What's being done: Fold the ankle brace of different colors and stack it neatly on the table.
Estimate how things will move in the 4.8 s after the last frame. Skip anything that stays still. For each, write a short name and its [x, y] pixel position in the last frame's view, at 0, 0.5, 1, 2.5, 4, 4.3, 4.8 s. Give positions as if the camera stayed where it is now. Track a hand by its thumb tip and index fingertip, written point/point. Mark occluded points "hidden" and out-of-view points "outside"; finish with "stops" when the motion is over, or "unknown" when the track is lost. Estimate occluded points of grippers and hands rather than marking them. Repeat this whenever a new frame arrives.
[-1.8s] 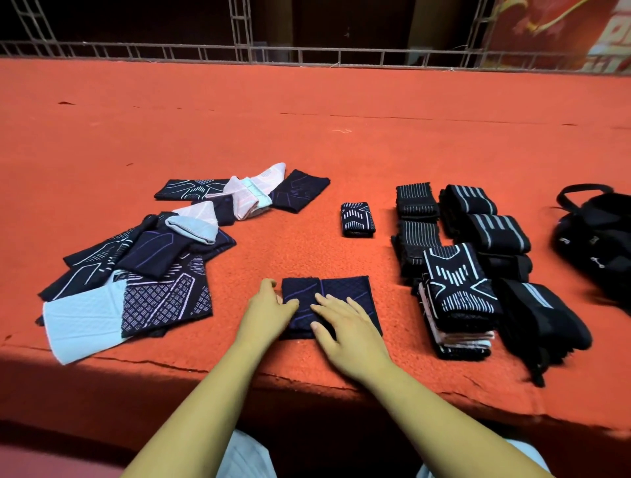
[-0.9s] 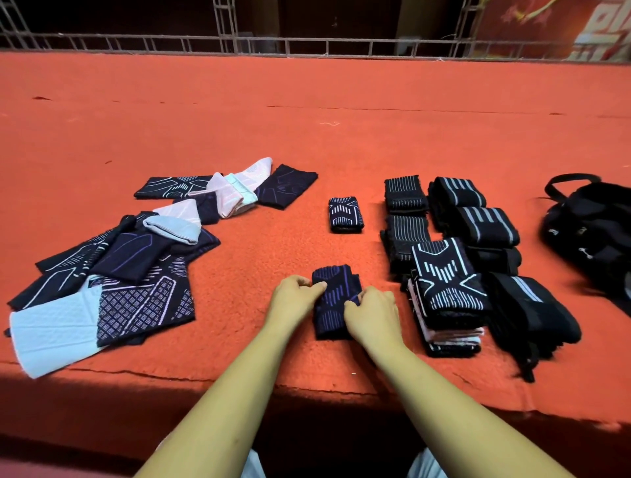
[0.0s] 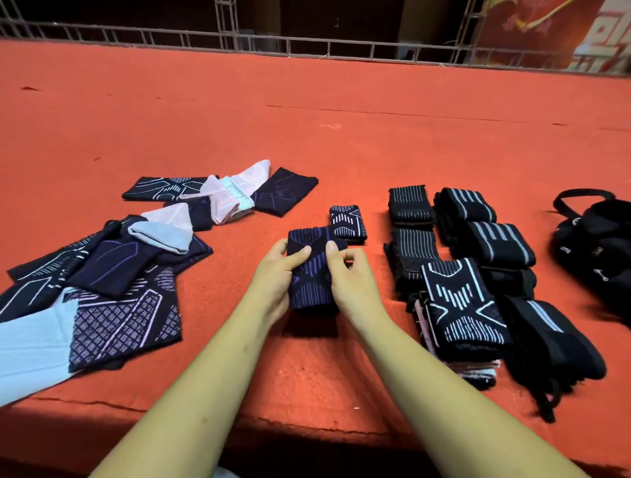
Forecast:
navy ankle brace with purple lines: [314, 268] [326, 219] [342, 213] stops
navy ankle brace with purple lines: [284, 190] [284, 190] [284, 190] [279, 223] [280, 312] stops
left hand: [311, 251]/[311, 243] [320, 204]/[314, 193] [334, 221]/[336, 211] [255, 247]/[261, 237] [252, 315]/[246, 313] [255, 316]/[256, 319] [279, 352]/[263, 317]
right hand: [327, 246]/[330, 262] [346, 207]/[345, 212] [358, 211]/[360, 211] [310, 245]/[299, 232] [310, 315]/[312, 312] [312, 321]/[308, 314] [312, 353]/[304, 318]

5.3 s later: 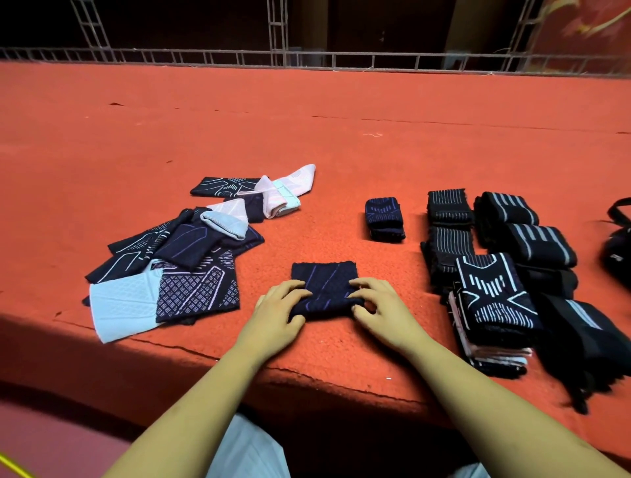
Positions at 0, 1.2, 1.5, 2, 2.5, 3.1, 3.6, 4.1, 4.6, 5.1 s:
navy ankle brace with purple lines: [324, 290] [334, 312] [338, 276] [380, 196] [382, 209] stops
black ankle brace with lilac lattice pattern: [198, 288] [198, 288] [198, 288] [198, 288] [198, 288] [198, 288] [198, 288] [200, 279] [299, 293] [328, 322]
left hand: [300, 317]/[310, 297] [316, 297]/[306, 291] [326, 250]/[322, 238] [371, 194]/[365, 193] [376, 212]/[372, 209] [347, 198]/[347, 198] [214, 264]/[213, 262] [193, 288]/[185, 270] [257, 268]/[251, 275] [281, 313]/[280, 302]
right hand: [356, 309]/[346, 304] [358, 304]/[358, 288] [348, 266]/[340, 270] [387, 191]/[392, 194] [398, 206]/[403, 205] [397, 190]/[400, 193] [264, 275]/[267, 278] [231, 280]/[232, 284] [347, 267]/[346, 264] [365, 309]/[381, 283]

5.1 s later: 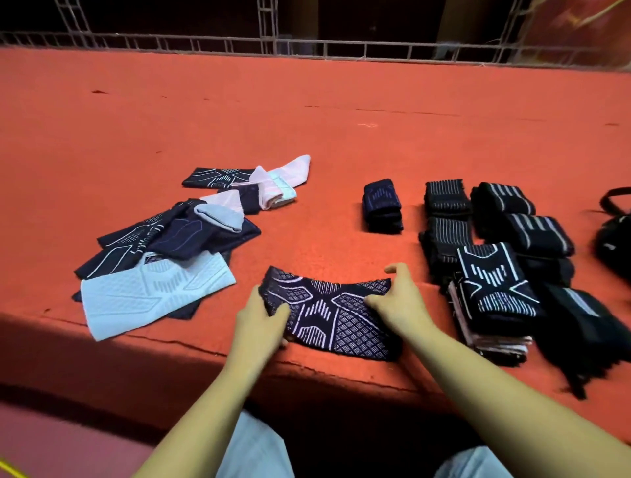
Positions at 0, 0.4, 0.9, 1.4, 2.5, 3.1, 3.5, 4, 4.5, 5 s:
black ankle brace with lilac lattice pattern: [330, 313] [353, 316] [355, 317] [359, 321] [346, 315] [373, 307] [368, 284] [385, 195] [387, 187] [383, 200]
left hand: [282, 305]/[281, 294] [310, 330]/[331, 297] [328, 329]/[335, 320] [345, 331]/[353, 288] [333, 283]/[331, 287] [359, 281]/[360, 291] [356, 263]/[348, 261] [377, 184]/[383, 181] [381, 181]/[373, 175] [374, 193]/[373, 188]
right hand: [367, 300]/[382, 273] [379, 306]/[385, 287] [379, 303]/[380, 291] [380, 304]/[379, 289] [349, 296]/[345, 314] [382, 306]/[374, 293] [385, 278]/[391, 282] [399, 184]/[402, 185] [399, 182]/[405, 181] [389, 206]/[390, 205]

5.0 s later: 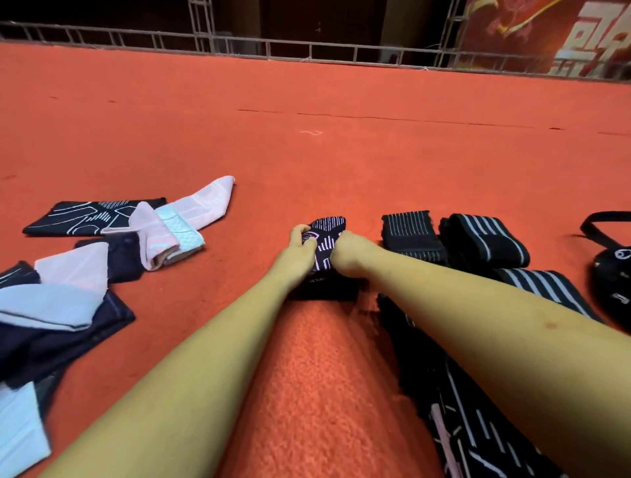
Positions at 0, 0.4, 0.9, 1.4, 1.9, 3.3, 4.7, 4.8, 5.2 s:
black ankle brace with lilac lattice pattern: [325, 243] [330, 214] [324, 237] stops
light blue ankle brace: [180, 232] [180, 232] [175, 225] [177, 220] [164, 313] outside [274, 477] [274, 472] [274, 464]
pink ankle brace: [153, 235] [153, 235] [150, 233] [150, 236] [127, 371] outside stops
left hand: [311, 238]/[311, 228] [205, 248]/[208, 245] [116, 301]/[105, 280] [118, 286]/[107, 280] [113, 325]/[118, 322] outside/[219, 469] outside outside outside
right hand: [333, 255]/[336, 251] [279, 217]/[289, 199] [140, 261]/[179, 237] [163, 247]/[172, 248] [127, 392]/[162, 373] outside outside outside outside

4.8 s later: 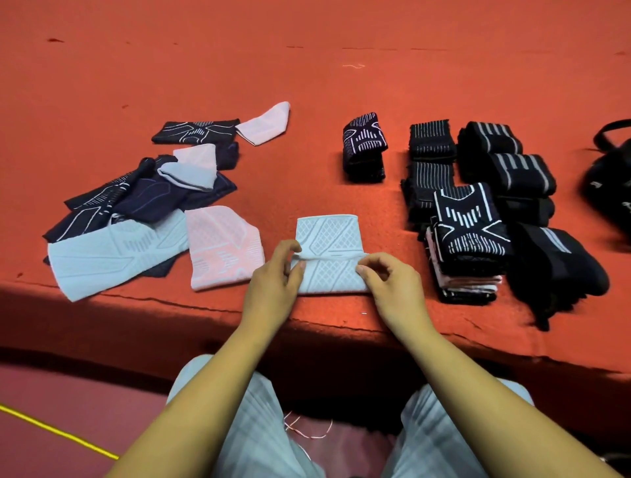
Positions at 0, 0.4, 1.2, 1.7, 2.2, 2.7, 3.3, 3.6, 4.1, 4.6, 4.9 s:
light blue ankle brace: [329, 254] [328, 254] [330, 253] [330, 252] [334, 273] [333, 268] [331, 240] [338, 211] [357, 194] [347, 198] [354, 203]
left hand: [300, 265]/[299, 250] [300, 268]/[299, 258] [310, 295]/[308, 260] [305, 284]/[310, 277] [309, 263]/[300, 262] [304, 255]/[288, 254] [339, 217]/[333, 207] [335, 183]/[325, 179] [346, 208]/[341, 200] [298, 183]/[300, 180] [201, 224]/[197, 217]
right hand: [359, 270]/[357, 268] [365, 278]/[358, 271] [358, 290]/[352, 267] [367, 285]/[357, 274] [365, 272]/[370, 260] [363, 265]/[368, 265] [347, 245]/[364, 206] [346, 219]/[344, 228] [376, 201]/[379, 198] [349, 201]/[345, 198] [251, 243]/[264, 246]

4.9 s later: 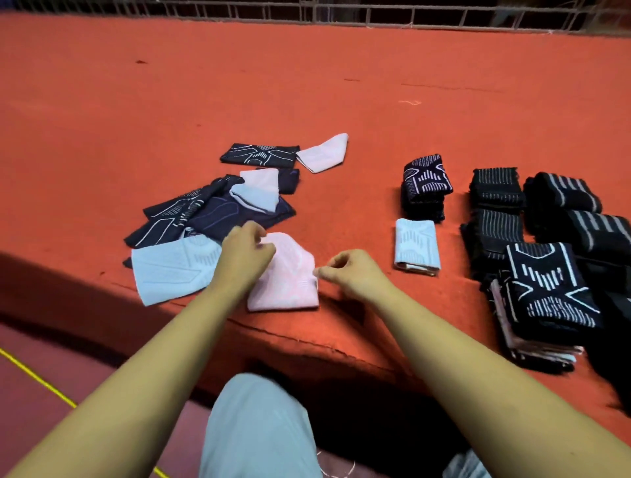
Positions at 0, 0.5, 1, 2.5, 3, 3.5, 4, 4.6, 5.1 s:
pink ankle brace: [286, 274] [318, 262] [369, 159] [350, 282] [351, 282] [352, 278] [352, 298] [352, 293] [366, 287]
left hand: [269, 248]/[266, 241] [301, 244]/[293, 232] [341, 162]/[340, 146] [325, 280]/[321, 281] [338, 300]/[333, 290] [325, 304]/[331, 288] [322, 280]/[315, 291] [334, 277]/[317, 280] [364, 265]/[360, 251]
right hand: [314, 273]/[326, 277] [333, 240]/[348, 250] [401, 170]/[401, 166] [375, 290]/[391, 297] [379, 300]/[374, 297] [382, 314]/[370, 298] [380, 296]/[387, 297] [379, 293]/[390, 295] [378, 302]/[376, 283]

